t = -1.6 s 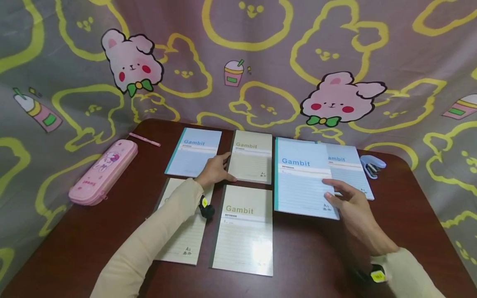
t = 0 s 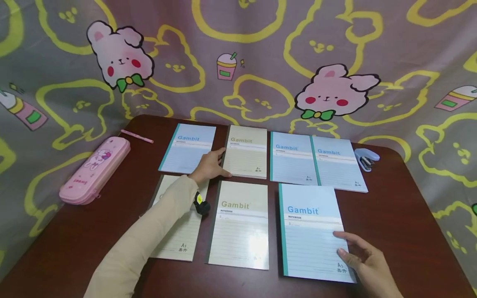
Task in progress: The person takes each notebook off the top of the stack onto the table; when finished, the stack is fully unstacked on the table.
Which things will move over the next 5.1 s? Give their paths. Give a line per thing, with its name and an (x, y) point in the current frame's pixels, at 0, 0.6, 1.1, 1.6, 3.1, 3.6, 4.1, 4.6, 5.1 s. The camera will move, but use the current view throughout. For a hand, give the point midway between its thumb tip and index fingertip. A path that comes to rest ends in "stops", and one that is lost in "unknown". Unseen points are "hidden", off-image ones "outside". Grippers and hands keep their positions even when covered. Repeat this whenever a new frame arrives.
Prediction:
right hand: (335, 243) (326, 242) (325, 243) (323, 244) (249, 155) (249, 156) (252, 156) (259, 146) (260, 147)

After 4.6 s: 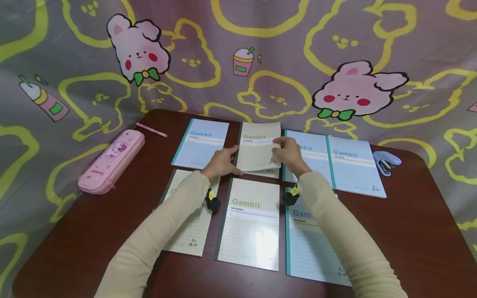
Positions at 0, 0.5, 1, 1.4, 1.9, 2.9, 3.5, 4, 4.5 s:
beige Gambit notebook: (259, 147) (260, 145) (269, 143) (283, 160) (317, 189) (395, 242) (414, 251) (392, 247) (390, 244)
right hand: (273, 145) (274, 146) (286, 148) (302, 164) (337, 195) (422, 248) (440, 258) (415, 252) (415, 255)

